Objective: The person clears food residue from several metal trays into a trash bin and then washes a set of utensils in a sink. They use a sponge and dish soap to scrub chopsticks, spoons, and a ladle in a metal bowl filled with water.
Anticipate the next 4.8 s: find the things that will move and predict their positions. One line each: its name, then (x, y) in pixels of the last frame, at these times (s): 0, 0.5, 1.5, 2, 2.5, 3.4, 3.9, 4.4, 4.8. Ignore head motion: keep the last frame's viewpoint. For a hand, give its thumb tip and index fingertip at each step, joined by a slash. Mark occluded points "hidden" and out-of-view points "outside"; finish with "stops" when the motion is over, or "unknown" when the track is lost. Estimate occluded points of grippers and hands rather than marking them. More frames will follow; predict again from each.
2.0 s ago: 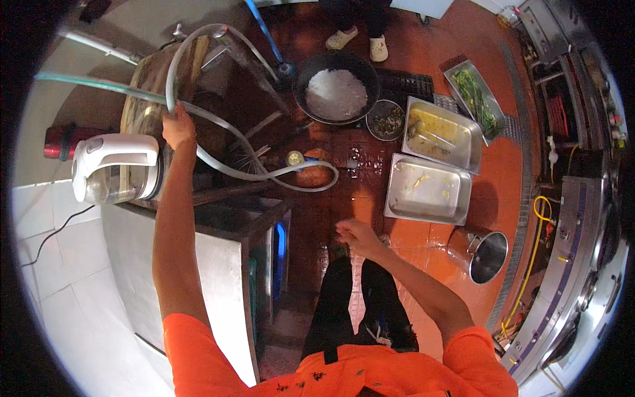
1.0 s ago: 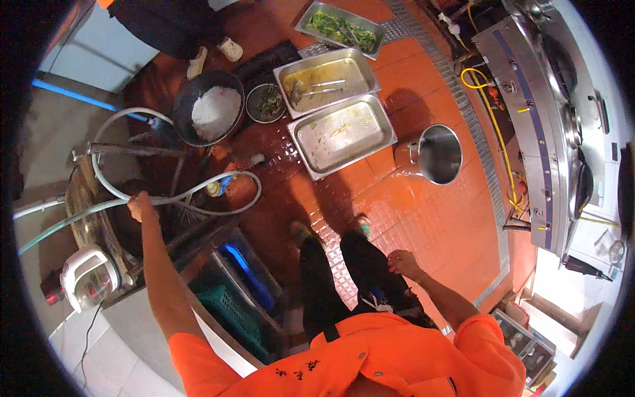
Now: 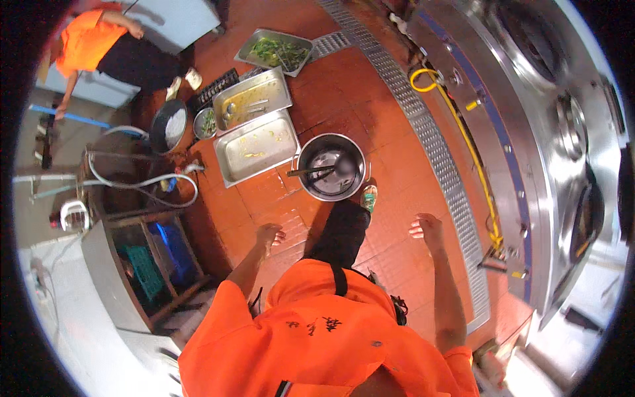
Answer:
steel stockpot: (330, 167) (330, 167) (330, 167) (311, 171) (302, 169) (251, 166) (240, 162) (264, 162) (266, 190)
long ladle with wooden grip: (316, 172) (316, 172) (316, 172) (319, 155) (325, 155) (284, 157) (286, 163) (289, 170) (267, 160)
left hand: (277, 225)/(282, 230) (333, 202)/(337, 201) (374, 181)/(379, 181) (336, 184)/(343, 188) (308, 180)/(309, 185) (243, 149)/(241, 153) (235, 133)/(233, 137) (256, 189)/(262, 189) (266, 219)/(274, 216)
right hand: (422, 221)/(418, 218) (458, 159)/(456, 163) (319, 172)/(315, 178) (312, 126)/(312, 128) (331, 135)/(333, 136) (290, 147)/(290, 151) (287, 144)/(286, 147) (303, 142)/(303, 145) (296, 128)/(293, 130)

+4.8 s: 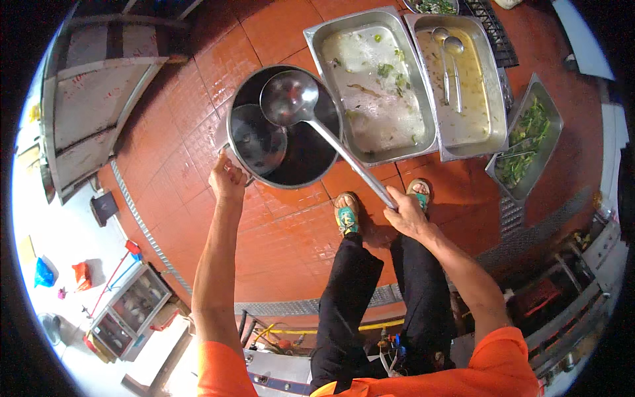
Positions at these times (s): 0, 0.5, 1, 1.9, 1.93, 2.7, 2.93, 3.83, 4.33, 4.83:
steel stockpot: (281, 131) (228, 161) (239, 169) stops
long ladle with wooden grip: (332, 139) (377, 151) (473, 139) (484, 106) (484, 106) (481, 95) stops
steel tray with pale residue: (372, 87) (372, 87) (372, 87) (372, 87) (372, 87) (367, 87) (360, 95) (374, 111) (394, 112) (420, 78)
left hand: (219, 150)/(224, 165) (222, 208)/(230, 206) (283, 233)/(289, 233) (437, 125)/(433, 124) (433, 121)/(429, 117) (331, 148)/(322, 144) (326, 158)/(317, 152) (323, 146)/(321, 141) (330, 155)/(329, 151) (341, 109)/(338, 105)
right hand: (386, 209)/(386, 196) (396, 217)/(397, 206) (470, 194)/(472, 185) (489, 153)/(496, 138) (489, 154)/(496, 139) (425, 127)/(430, 109) (414, 129)/(421, 110) (428, 149)/(427, 146) (449, 156)/(448, 153) (479, 124)/(477, 120)

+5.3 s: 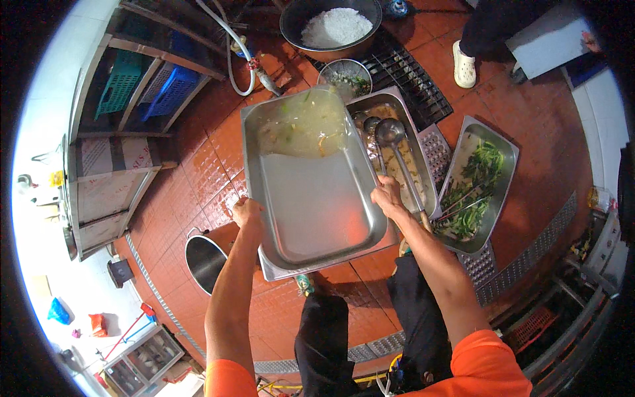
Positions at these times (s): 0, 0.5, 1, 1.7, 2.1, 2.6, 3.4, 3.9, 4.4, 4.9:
long ladle with wooden grip: (405, 169) (405, 169) (405, 169) (405, 169) (405, 169) (405, 169) (405, 169) (405, 169) (405, 169) (393, 174)
steel tray with pale residue: (313, 181) (313, 179) (319, 170) (317, 136) (331, 121) (281, 160) (278, 187) stops
pair of small steel ladles: (375, 141) (375, 141) (375, 141) (375, 141) (375, 141) (375, 141) (374, 140) (367, 153) (285, 185) (283, 191)
left hand: (254, 204)/(254, 202) (250, 191)/(251, 189) (253, 176)/(253, 174) (267, 101)/(264, 101) (331, 32)/(321, 33) (219, 154)/(224, 143) (246, 223)/(241, 219) (294, 236)/(295, 232) (322, 255)/(321, 253) (325, 238)/(327, 238)
right hand: (376, 194)/(376, 189) (375, 189)/(373, 179) (380, 179)/(379, 172) (377, 156)/(379, 152) (373, 155)/(371, 152) (334, 190)/(335, 177) (378, 172)/(387, 162) (366, 196)/(361, 191) (304, 210)/(307, 204) (393, 201)/(395, 203)

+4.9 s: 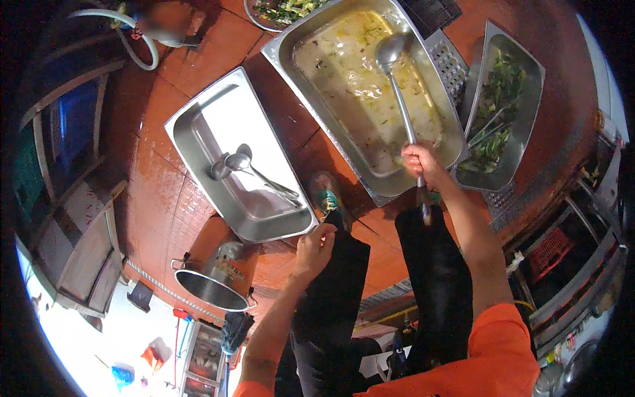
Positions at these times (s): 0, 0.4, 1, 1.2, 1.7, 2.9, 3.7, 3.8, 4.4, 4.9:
long ladle with wooden grip: (404, 114) (260, 180) (240, 157) stops
steel tray with yellow residue: (367, 91) (367, 91) (367, 91) (367, 91) (367, 91) (367, 91) (359, 151) (355, 152) (325, 172) (323, 157)
metal tongs: (486, 129) (486, 129) (486, 129) (488, 129) (498, 145) (224, 171) stops
left hand: (332, 234)/(333, 230) (350, 265)/(350, 262) (364, 239)/(366, 238) (373, 230)/(374, 229) (378, 235)/(379, 233) (345, 161)/(333, 154) (296, 207)/(286, 197) (291, 212)/(279, 200) (257, 230)/(245, 220) (232, 184)/(218, 175)
right hand: (408, 150)/(410, 152) (287, 212)/(295, 211) (467, 130)/(469, 130) (464, 141)/(467, 146) (496, 157)/(495, 161) (438, 113)/(447, 98) (459, 167)/(460, 159) (463, 163)/(464, 156) (440, 166)/(440, 159) (437, 132)/(433, 127)

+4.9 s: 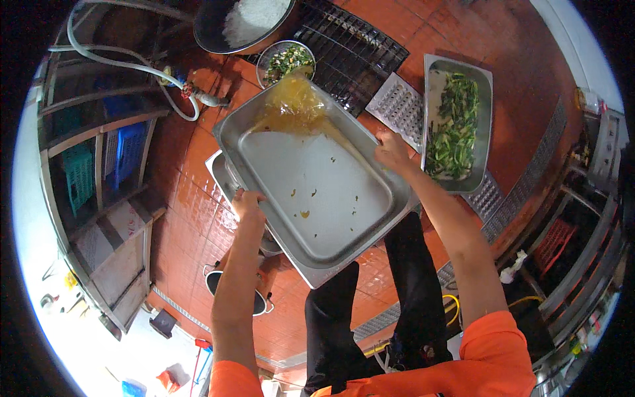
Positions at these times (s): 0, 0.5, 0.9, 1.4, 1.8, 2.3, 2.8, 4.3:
steel tray with yellow residue: (313, 177) (300, 168) (291, 158) (282, 133) (291, 154) (311, 182) (374, 209) (323, 218)
left hand: (256, 193)/(247, 189) (236, 169)/(232, 167) (220, 124)/(218, 125) (250, 37)/(239, 43) (238, 175)/(237, 151) (295, 246)/(288, 222) (342, 261)/(337, 249) (411, 142)/(405, 137)
right hand: (381, 148)/(380, 145) (360, 132)/(360, 131) (352, 132)/(351, 129) (335, 144)/(335, 142) (367, 162)/(368, 151) (352, 185)/(338, 171) (444, 205)/(439, 198) (479, 164)/(479, 157)

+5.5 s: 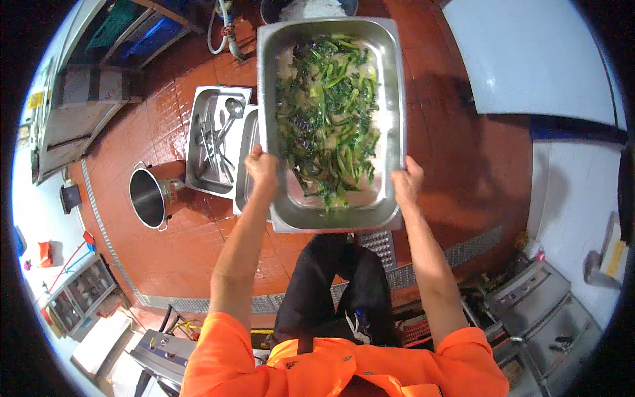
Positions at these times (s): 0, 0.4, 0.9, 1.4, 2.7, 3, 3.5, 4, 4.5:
steel vegetable tray: (330, 124) (296, 118) (305, 115) (315, 112) (328, 52) (339, 44) (344, 43) (338, 48) (309, 58)
leftover leafy greens: (329, 117) (308, 120) (292, 106) (289, 105) (297, 75) (299, 72) (303, 69) stops
left hand: (269, 160)/(268, 158) (259, 178)/(260, 173) (269, 193)/(269, 188) (272, 179)/(265, 177) (269, 48)/(263, 48) (283, 29)/(279, 29) (276, 33)/(273, 32) (253, 70)/(254, 69) (256, 164)/(254, 159)
right hand: (395, 178)/(393, 165) (381, 164)/(377, 159) (368, 140)/(366, 140) (365, 123)/(365, 125) (341, 107)/(340, 110) (336, 109)/(332, 112) (330, 112)/(330, 114) (336, 115)/(334, 110) (303, 97)/(300, 102)

